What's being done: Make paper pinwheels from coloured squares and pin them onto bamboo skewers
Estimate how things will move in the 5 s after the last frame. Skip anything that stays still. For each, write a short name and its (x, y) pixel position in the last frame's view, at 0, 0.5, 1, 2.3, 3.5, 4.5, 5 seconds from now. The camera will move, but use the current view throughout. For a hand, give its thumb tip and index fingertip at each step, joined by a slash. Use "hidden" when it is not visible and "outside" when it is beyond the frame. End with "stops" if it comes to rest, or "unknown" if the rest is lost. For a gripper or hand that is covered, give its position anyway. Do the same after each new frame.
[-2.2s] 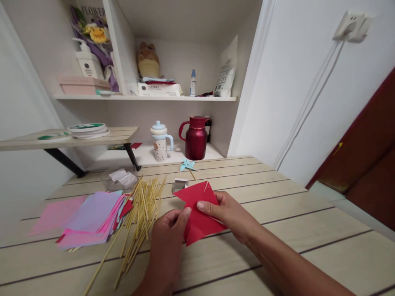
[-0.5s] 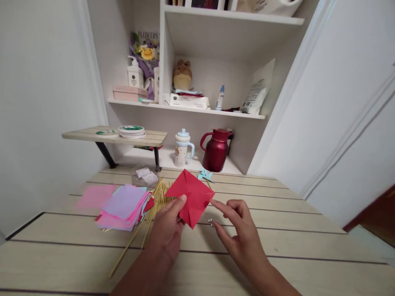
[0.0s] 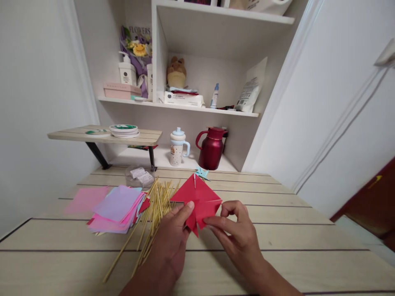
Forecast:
red paper pinwheel: (196, 201) (200, 203) (203, 203) (212, 212) (220, 201) (216, 206) (214, 209)
left hand: (197, 201)/(198, 204) (203, 207)/(204, 211) (206, 210)/(205, 216) (208, 215)/(207, 217) (187, 194)/(185, 188) (213, 210)/(215, 206) (211, 211)/(209, 213)
right hand: (214, 220)/(205, 221) (215, 213)/(212, 217) (214, 212)/(213, 218) (213, 220)/(213, 216) (221, 204)/(218, 203) (218, 210)/(213, 203) (216, 210)/(212, 205)

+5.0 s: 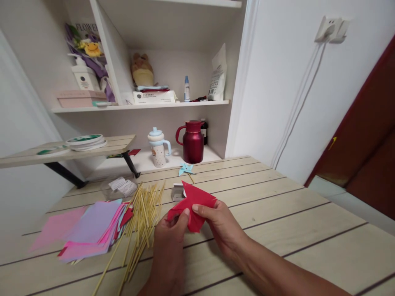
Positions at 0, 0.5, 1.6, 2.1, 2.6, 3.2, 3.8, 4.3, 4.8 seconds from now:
red paper pinwheel: (193, 205) (168, 199) (180, 201) (184, 200) (185, 201) (184, 202) (192, 212) (193, 208) (201, 192)
left hand: (191, 208)/(190, 210) (167, 200)/(166, 198) (180, 203)/(184, 206) (182, 206)/(185, 209) (184, 206)/(186, 205) (179, 205)/(180, 204) (187, 212)/(189, 213) (188, 210)/(187, 209) unknown
right hand: (193, 206)/(191, 202) (203, 194)/(204, 174) (191, 209)/(193, 214) (194, 207)/(197, 213) (194, 205)/(198, 213) (201, 195)/(204, 179) (192, 214)/(194, 212) (193, 210)/(192, 203) (202, 193)/(200, 192)

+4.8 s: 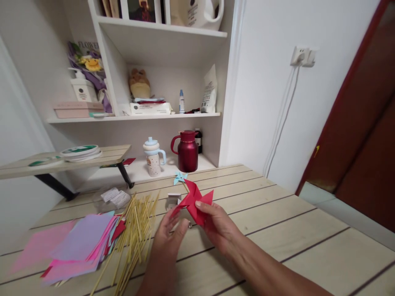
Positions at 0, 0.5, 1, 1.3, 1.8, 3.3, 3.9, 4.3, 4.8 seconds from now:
red paper pinwheel: (195, 202) (188, 211) (186, 213) (185, 213) (175, 216) (175, 213) (178, 213) stops
right hand: (196, 203)/(194, 202) (189, 214)/(186, 213) (188, 216)/(185, 213) (187, 217)/(185, 213) (191, 207)/(188, 207) (189, 214)/(188, 217) (188, 218)/(189, 222) stops

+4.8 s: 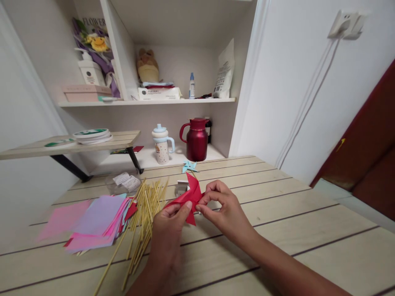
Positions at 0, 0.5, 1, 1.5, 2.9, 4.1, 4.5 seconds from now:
red paper pinwheel: (191, 198) (192, 199) (200, 203) (207, 192) (199, 203) (172, 192) (173, 195)
left hand: (194, 201)/(193, 204) (193, 203)/(193, 208) (196, 207)/(197, 209) (179, 191)/(183, 190) (196, 207)/(193, 209) (171, 196)/(168, 196) (175, 198)/(172, 200)
right hand: (198, 205)/(200, 208) (200, 202)/(198, 188) (198, 207)/(196, 202) (207, 193)/(205, 194) (198, 208)/(195, 202) (206, 207)/(204, 207) (201, 215)/(200, 211)

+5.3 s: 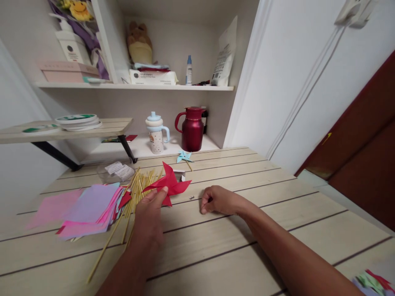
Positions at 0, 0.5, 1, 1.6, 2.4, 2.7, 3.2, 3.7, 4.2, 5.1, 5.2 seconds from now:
red paper pinwheel: (168, 184) (170, 185) (171, 185) (171, 186) (173, 186) (173, 186) (172, 186) (173, 187) stops
small metal pin: (202, 212) (201, 209) (199, 203) (200, 206) (200, 204) (200, 202) (202, 203) (203, 204) (201, 205) (203, 189) (199, 188)
right hand: (204, 215)/(205, 214) (200, 210)/(202, 209) (200, 204)/(201, 205) (200, 208)/(207, 207) (199, 206)/(206, 202) (199, 203)/(204, 203) (202, 198)/(201, 197) (205, 209)/(204, 203) (203, 208)/(204, 205) (202, 189)/(204, 190) (200, 187)/(202, 188)

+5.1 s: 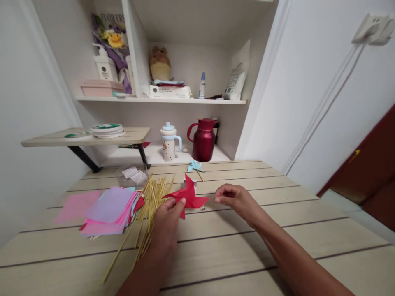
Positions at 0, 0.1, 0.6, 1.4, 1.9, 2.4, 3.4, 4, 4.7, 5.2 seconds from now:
red paper pinwheel: (187, 197) (188, 196) (192, 196) (195, 197) (197, 197) (199, 196) (199, 198) (201, 196) (204, 198) (205, 200)
small metal pin: (215, 200) (212, 198) (203, 206) (200, 207) (200, 206) (200, 207) (201, 205) hidden hidden hidden
left hand: (187, 198)/(185, 200) (188, 198)/(186, 201) (192, 200)/(192, 202) (194, 202)/(191, 197) (195, 202)/(192, 201) (197, 204)/(194, 200) (198, 205)/(196, 202) (198, 205)/(196, 200) (198, 206)/(199, 207) (196, 207)/(200, 206)
right hand: (215, 199)/(216, 201) (213, 197)/(215, 199) (204, 202)/(205, 206) (201, 205)/(203, 210) (202, 203)/(204, 208) (201, 204)/(204, 209) (202, 205)/(206, 206) (203, 204)/(207, 205) (202, 204)/(202, 195) (203, 205)/(205, 204)

